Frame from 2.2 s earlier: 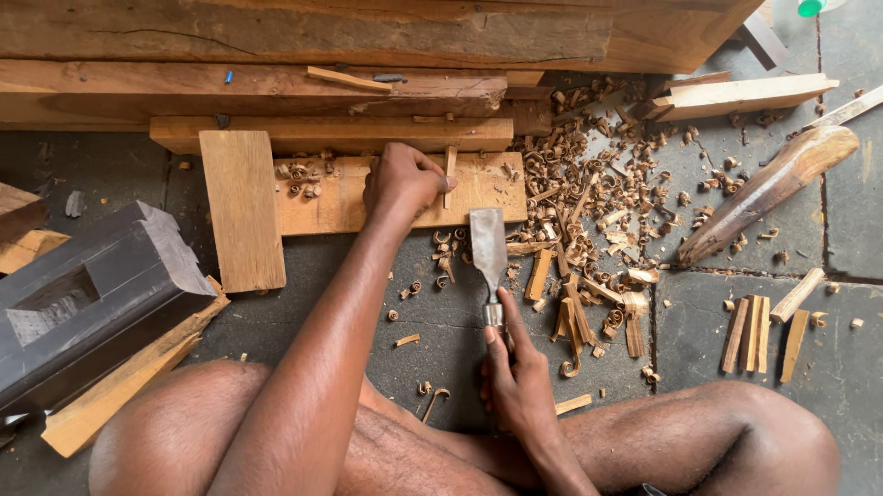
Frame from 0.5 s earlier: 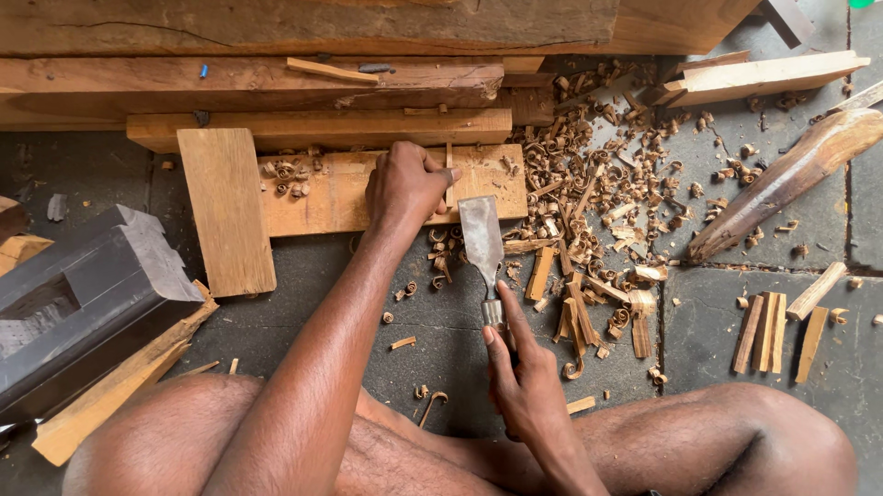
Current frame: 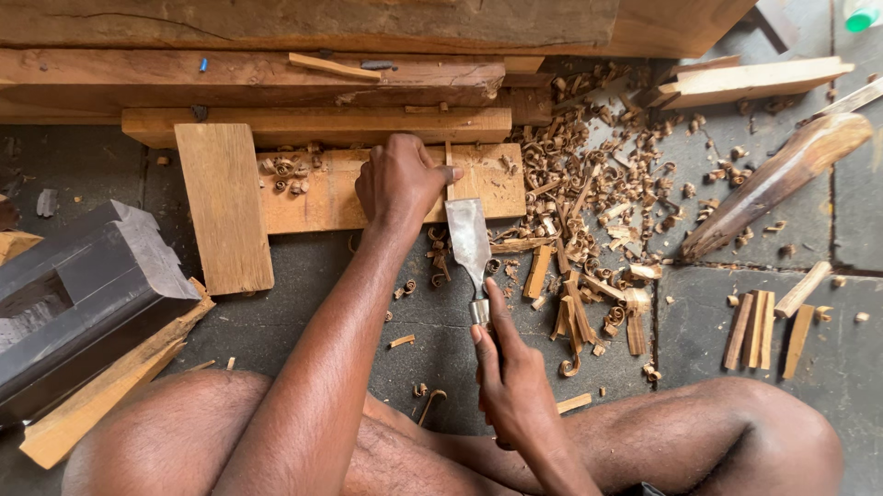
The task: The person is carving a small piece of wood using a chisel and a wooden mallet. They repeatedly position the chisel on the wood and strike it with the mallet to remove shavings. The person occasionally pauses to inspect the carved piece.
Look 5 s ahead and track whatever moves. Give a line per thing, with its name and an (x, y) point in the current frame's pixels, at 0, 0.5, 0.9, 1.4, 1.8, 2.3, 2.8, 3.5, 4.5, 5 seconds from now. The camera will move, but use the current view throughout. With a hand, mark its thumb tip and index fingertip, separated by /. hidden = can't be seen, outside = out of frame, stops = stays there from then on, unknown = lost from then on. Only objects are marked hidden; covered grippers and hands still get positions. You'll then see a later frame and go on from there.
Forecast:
wide chisel with wooden handle: (479, 303) (475, 280) (462, 236) (531, 287) (530, 291) (467, 293) (467, 284) (475, 289) (478, 291) (486, 299)
small wooden peg: (450, 172) (451, 166) (451, 166) (451, 166) (445, 160) (435, 167) (436, 158) (436, 162) (434, 173) (434, 173)
left hand: (459, 170)/(429, 175) (485, 215)/(436, 202) (466, 160)/(427, 168) (417, 157)/(451, 141) (421, 167)/(424, 169) (438, 173)/(412, 177) (445, 165)/(420, 149) (453, 169)/(424, 137) (464, 240)/(391, 147) (467, 232)/(402, 155)
right hand: (472, 329)/(493, 277) (471, 309)/(490, 259) (454, 256)/(475, 211) (525, 313)/(547, 265) (522, 320)/(544, 270) (463, 320)/(483, 266) (457, 316)/(484, 264) (472, 335)/(491, 284) (481, 338)/(496, 285) (486, 347)/(502, 293)

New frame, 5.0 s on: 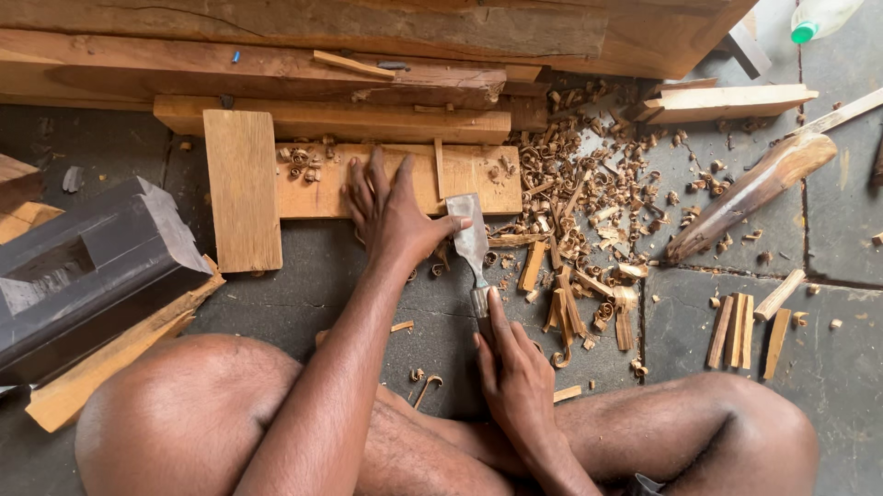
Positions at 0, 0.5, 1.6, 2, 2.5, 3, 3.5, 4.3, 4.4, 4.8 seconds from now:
wide chisel with wooden handle: (480, 292) (473, 284) (482, 234) (494, 238) (480, 284) (492, 290) (479, 297) (474, 286) (472, 283) (469, 269)
left hand: (463, 232)/(405, 156) (465, 227)/(409, 159) (434, 237)/(421, 133) (439, 225)/(428, 130) (435, 231)/(454, 164) (450, 171)/(448, 159) (451, 169)/(431, 155) (466, 222)/(419, 137) (469, 218)/(403, 141) (465, 197)/(398, 145)
right hand: (479, 339)/(496, 286) (473, 332)/(491, 281) (483, 289)/(498, 239) (495, 297)/(514, 243) (478, 334)/(500, 285) (486, 336)/(511, 288) (476, 345)/(498, 295) (468, 333)/(491, 282) (465, 327)/(489, 276) (462, 311)/(485, 259)

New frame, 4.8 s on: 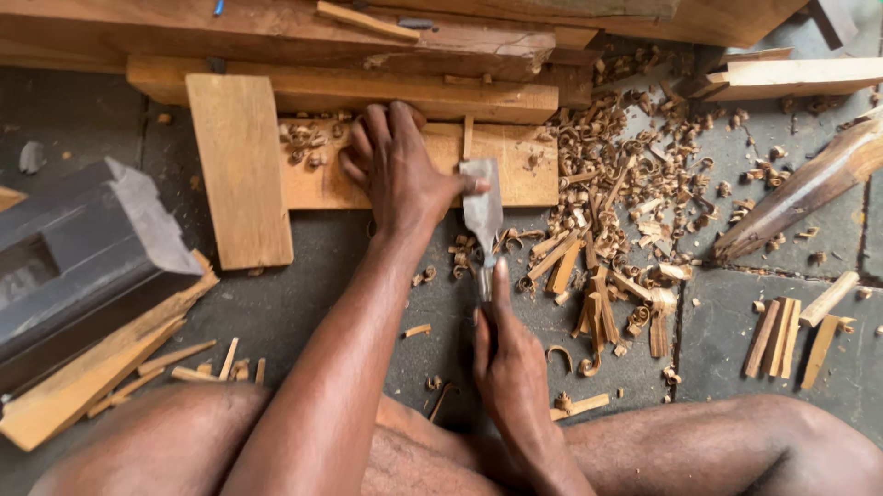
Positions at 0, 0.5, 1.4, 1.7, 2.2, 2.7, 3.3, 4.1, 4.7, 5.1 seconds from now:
wide chisel with wooden handle: (488, 270) (503, 277) (519, 300) (518, 297) (512, 296) (498, 277) (500, 268) (491, 264) (495, 258) (499, 263)
small wooden peg: (468, 142) (468, 142) (467, 156) (484, 155) (490, 157) (484, 148) (485, 135) (480, 118) (483, 131) (483, 138)
left hand: (486, 185)/(412, 122) (446, 182)/(454, 137) (455, 157)/(465, 120) (475, 184)/(479, 147) (483, 193)/(483, 147) (471, 184)/(479, 153) (476, 180)/(479, 162) (469, 147)/(466, 142) (465, 170)/(467, 161) (468, 170)/(479, 156)
right hand: (478, 317)/(507, 261) (497, 310)/(525, 251) (525, 349)/(531, 287) (549, 341)/(534, 286) (509, 346)/(528, 287) (495, 310)/(504, 264) (498, 299)/(504, 258) (488, 287)/(494, 250) (491, 281)/(489, 251) (493, 274)/(491, 242)

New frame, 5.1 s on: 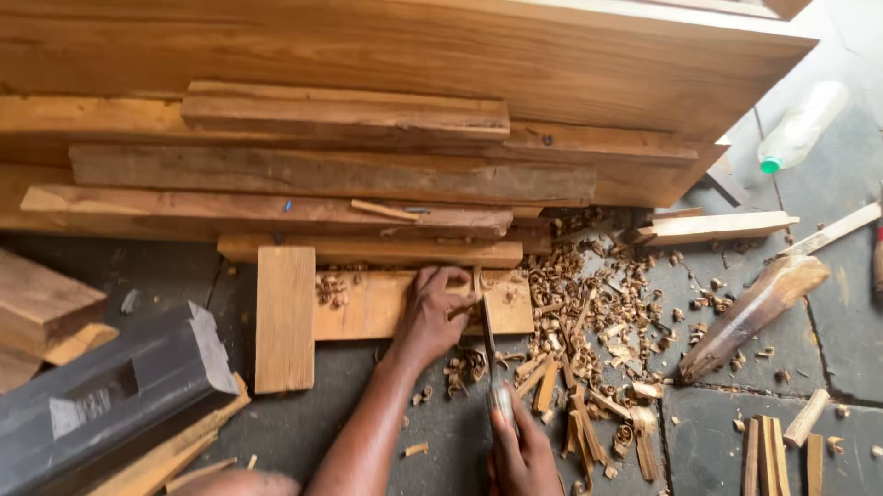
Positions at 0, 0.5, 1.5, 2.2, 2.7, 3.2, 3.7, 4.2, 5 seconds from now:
wide chisel with wooden handle: (498, 391) (489, 373) (485, 366) (498, 387) (493, 381) (485, 373) (487, 378) (496, 360) (625, 485)
small wooden peg: (477, 287) (477, 285) (469, 280) (480, 285) (483, 307) (476, 287) (477, 269) (482, 278) hidden
left hand: (468, 311)/(475, 300) (464, 314)/(469, 303) (455, 310)/(460, 309) (467, 311)/(470, 304) (471, 327)/(475, 324) (460, 310)/(466, 293) (464, 310)/(470, 294) (484, 302)/(473, 274) unknown
right hand: (492, 401)/(490, 372) (485, 392)/(488, 364) (487, 402)/(487, 377) (492, 400)/(486, 393) (489, 393)/(489, 383) (479, 369)/(478, 363) (481, 371)/(472, 377) (503, 360)/(473, 371) (624, 494)/(604, 479)

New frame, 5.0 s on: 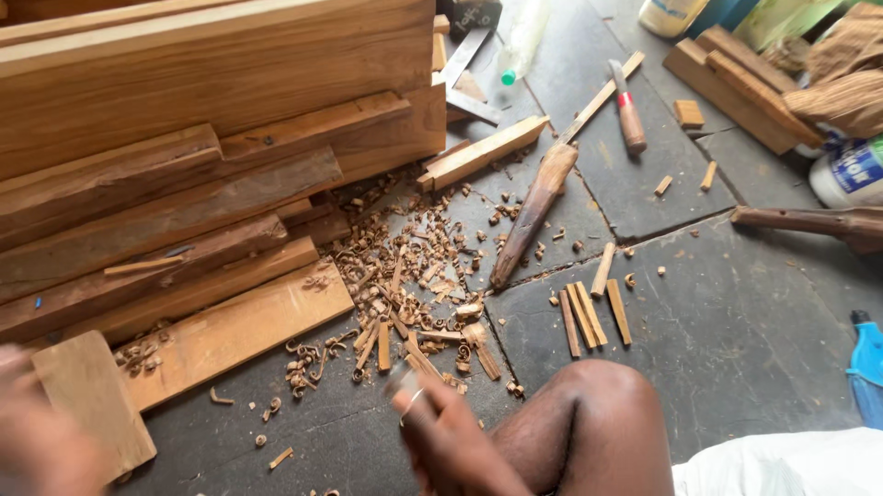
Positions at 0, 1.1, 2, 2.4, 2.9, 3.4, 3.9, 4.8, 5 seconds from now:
wide chisel with wooden handle: (406, 391) (478, 328) (425, 340) (418, 348) (415, 349) (416, 352) (416, 352) (409, 360) (410, 362)
small wooden peg: hidden (390, 400) (379, 369) (376, 365) (373, 363) (367, 361) (353, 368) (365, 375) (371, 370)
right hand: (398, 399)/(395, 397) (476, 314)/(461, 316) (396, 373)/(413, 343) (387, 388)/(404, 352) (389, 380)/(403, 352) (391, 376)/(405, 353) (393, 373)/(406, 354) (385, 389)/(398, 364) (390, 387)/(398, 363)

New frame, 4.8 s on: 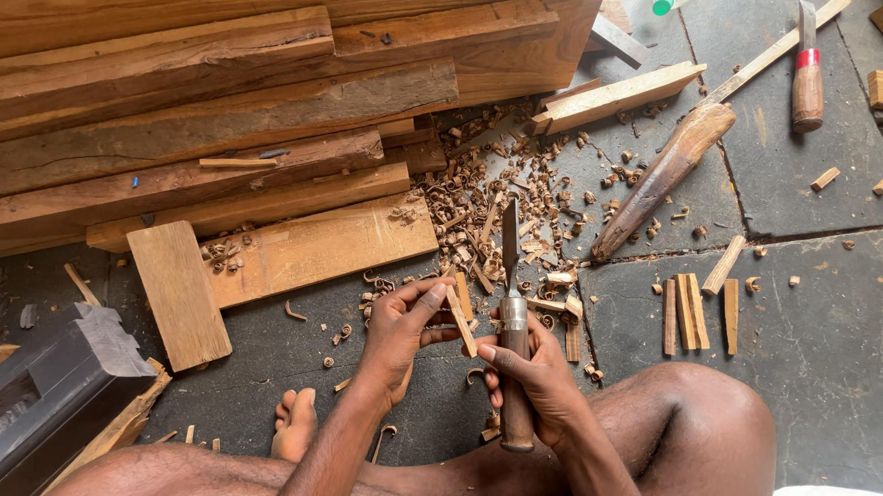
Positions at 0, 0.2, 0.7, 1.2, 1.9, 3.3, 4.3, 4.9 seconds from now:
wide chisel with wooden handle: (513, 320) (513, 321) (505, 322) (498, 314) (429, 301) (403, 347) (399, 332) (429, 322)
small wooden peg: (461, 321) (469, 318) (478, 328) (438, 291) (362, 214) (373, 225) (379, 230) (379, 230)
left hand: (442, 290)/(454, 284) (451, 297)/(460, 281) (474, 322)/(470, 288) (420, 285)/(415, 265) (349, 194)/(341, 190) (375, 228)/(355, 223) (386, 258)/(305, 225) (349, 208)/(332, 219)
right hand: (484, 346)/(495, 317) (490, 344)/(494, 315) (482, 352)/(486, 321) (484, 348)/(502, 308) (429, 359)/(451, 292) (404, 393)/(415, 333) (395, 371)/(413, 311) (414, 365)/(448, 300)

